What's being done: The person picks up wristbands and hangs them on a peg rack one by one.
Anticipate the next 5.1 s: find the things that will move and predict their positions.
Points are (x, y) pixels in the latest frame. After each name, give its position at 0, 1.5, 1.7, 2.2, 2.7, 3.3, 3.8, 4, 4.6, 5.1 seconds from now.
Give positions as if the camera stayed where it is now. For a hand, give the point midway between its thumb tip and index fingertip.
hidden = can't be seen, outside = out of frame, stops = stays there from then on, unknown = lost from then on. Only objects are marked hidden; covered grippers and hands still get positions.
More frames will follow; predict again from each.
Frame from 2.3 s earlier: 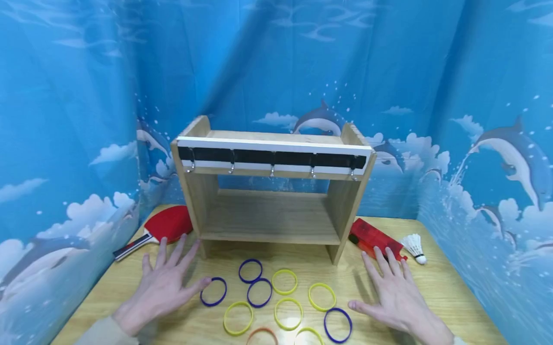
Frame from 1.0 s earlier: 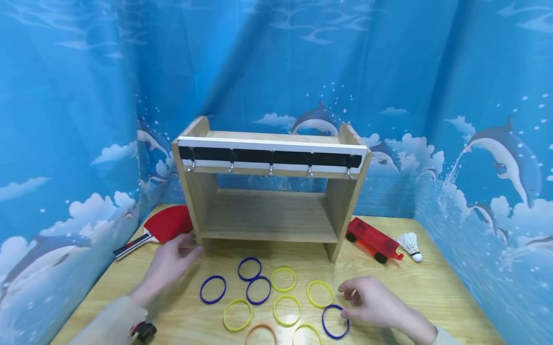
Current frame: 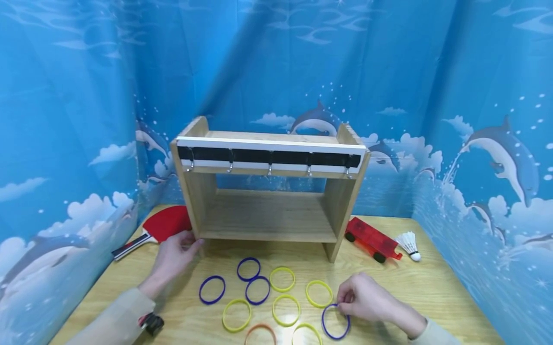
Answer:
blue wristband: (336, 322) (311, 287) (304, 281) (291, 268) (272, 257) (247, 234) (224, 208) (215, 201) (193, 177) (196, 178)
right hand: (337, 309) (317, 276) (311, 270) (298, 258) (281, 248) (258, 221) (239, 201) (230, 196) (209, 179) (210, 183)

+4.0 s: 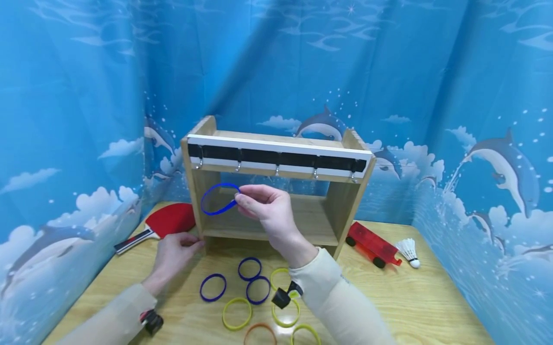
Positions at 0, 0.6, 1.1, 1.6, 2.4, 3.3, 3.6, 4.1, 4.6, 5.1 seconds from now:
blue wristband: (221, 199) (200, 175) stops
right hand: (237, 195) (217, 178) (217, 181) (215, 184) (214, 185) (283, 240) (316, 268) (327, 289) stops

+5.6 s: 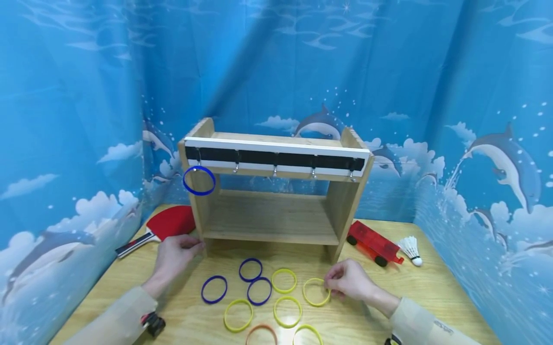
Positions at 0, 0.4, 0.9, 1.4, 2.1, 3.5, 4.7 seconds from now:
yellow wristband: (316, 292) (312, 287) (307, 278) (296, 270) (273, 249) (206, 187) (200, 180)
right hand: (324, 287) (321, 282) (315, 272) (306, 262) (286, 243) (222, 190) (214, 181)

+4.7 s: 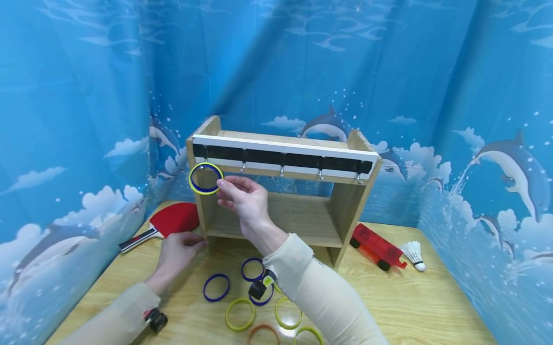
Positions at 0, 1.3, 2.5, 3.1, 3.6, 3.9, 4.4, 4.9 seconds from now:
yellow wristband: (308, 339) (308, 339) (310, 340) (310, 336) (306, 322) (305, 307) (299, 282) (291, 243)
right hand: (220, 180) (297, 267) (313, 334) (314, 326) (312, 309) (311, 295) (309, 273) (304, 240)

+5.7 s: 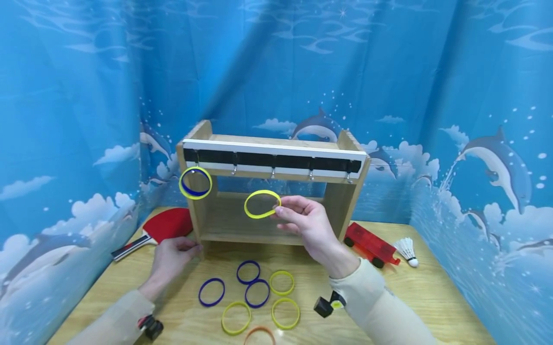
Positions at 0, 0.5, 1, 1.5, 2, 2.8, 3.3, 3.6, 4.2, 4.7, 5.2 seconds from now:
yellow wristband: (263, 204) (250, 188) (240, 177) (240, 181) (238, 185) stops
right hand: (276, 207) (263, 194) (252, 187) (249, 191) (245, 197) (276, 261) (292, 297) (291, 304) stops

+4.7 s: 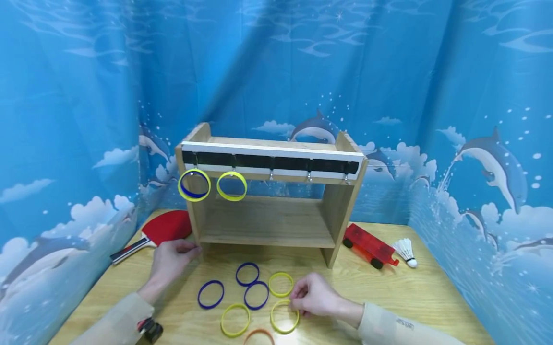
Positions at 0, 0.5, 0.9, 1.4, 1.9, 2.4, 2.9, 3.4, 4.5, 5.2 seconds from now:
yellow wristband: (285, 317) (283, 317) (280, 308) (273, 294) (262, 281) (252, 260) (242, 232) (235, 205) (237, 184) (235, 187)
right hand: (290, 308) (290, 305) (288, 297) (280, 283) (271, 270) (261, 248) (255, 223) (250, 205) (249, 190) (246, 193)

